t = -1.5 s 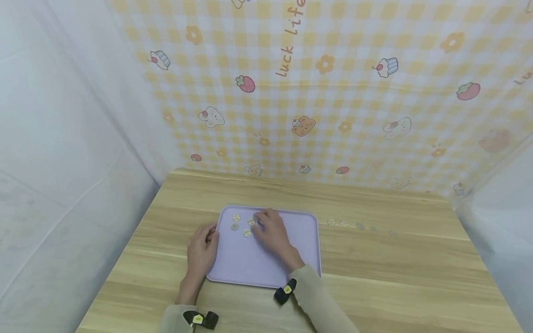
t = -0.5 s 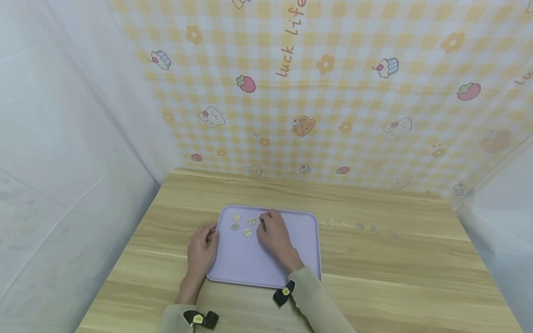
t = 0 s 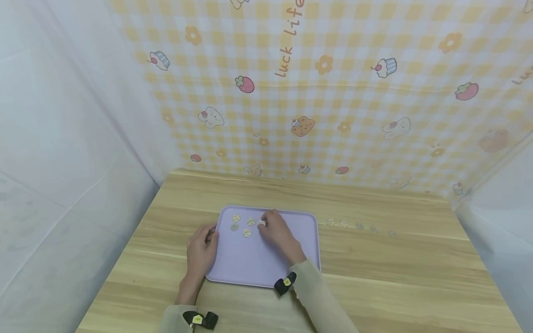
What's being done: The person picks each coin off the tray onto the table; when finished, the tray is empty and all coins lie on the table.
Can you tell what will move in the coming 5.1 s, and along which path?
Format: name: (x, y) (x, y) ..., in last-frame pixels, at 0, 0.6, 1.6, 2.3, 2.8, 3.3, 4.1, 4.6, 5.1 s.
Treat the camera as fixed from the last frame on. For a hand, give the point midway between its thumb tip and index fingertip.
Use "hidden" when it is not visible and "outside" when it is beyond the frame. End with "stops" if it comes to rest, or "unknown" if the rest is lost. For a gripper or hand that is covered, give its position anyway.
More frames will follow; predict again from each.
small metal coin: (261, 222) (262, 222) (263, 225) (265, 226) (268, 226) (281, 223) (304, 225) (323, 229) (328, 234)
right hand: (258, 224) (257, 226) (257, 229) (258, 229) (262, 230) (274, 226) (299, 227) (318, 232) (325, 237)

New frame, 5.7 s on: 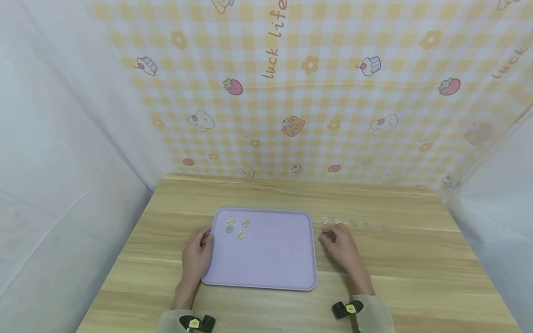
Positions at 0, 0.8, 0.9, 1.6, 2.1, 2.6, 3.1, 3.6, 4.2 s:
right hand: (319, 236) (320, 235) (320, 235) (309, 230) (292, 232) (264, 233) (243, 235) (232, 236) (235, 235)

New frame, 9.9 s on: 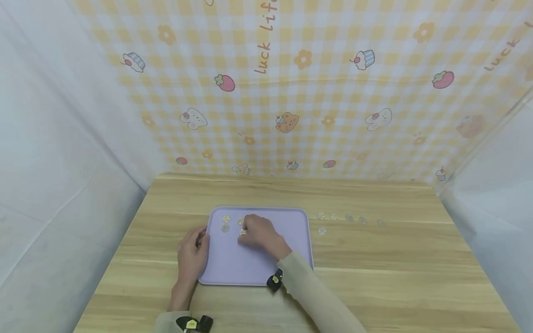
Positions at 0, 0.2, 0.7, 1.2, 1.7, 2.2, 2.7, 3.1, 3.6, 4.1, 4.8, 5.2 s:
small metal coin: (242, 232) (243, 232) (243, 232) (243, 234) (243, 237) (243, 238) (246, 237) (251, 231) (267, 228) (288, 223) (321, 224) (334, 226)
right hand: (243, 238) (242, 238) (240, 235) (242, 242) (241, 244) (235, 241) (240, 242) (245, 233) (261, 229) (282, 226) (317, 226) (330, 227)

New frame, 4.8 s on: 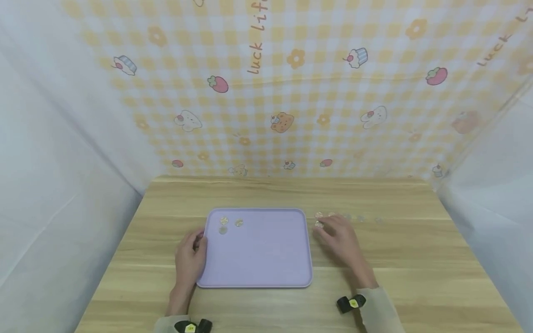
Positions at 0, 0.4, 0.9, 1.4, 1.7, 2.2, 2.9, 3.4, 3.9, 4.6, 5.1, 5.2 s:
small metal coin: (318, 224) (331, 226) (335, 229) stops
right hand: (314, 226) (328, 226) (330, 231) (330, 232) (330, 232) (330, 231) (331, 230) (332, 229) (334, 222) (289, 220) (259, 219) (255, 219)

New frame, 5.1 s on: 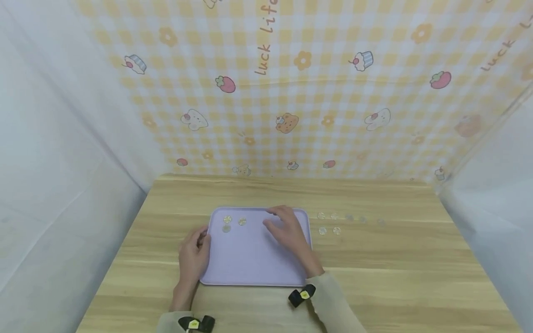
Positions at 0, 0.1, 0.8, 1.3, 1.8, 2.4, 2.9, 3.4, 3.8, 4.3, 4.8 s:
right hand: (263, 218) (259, 217) (234, 221) (232, 223) (236, 223) (240, 224) (240, 224) (237, 224) (236, 227) (235, 225) (232, 224)

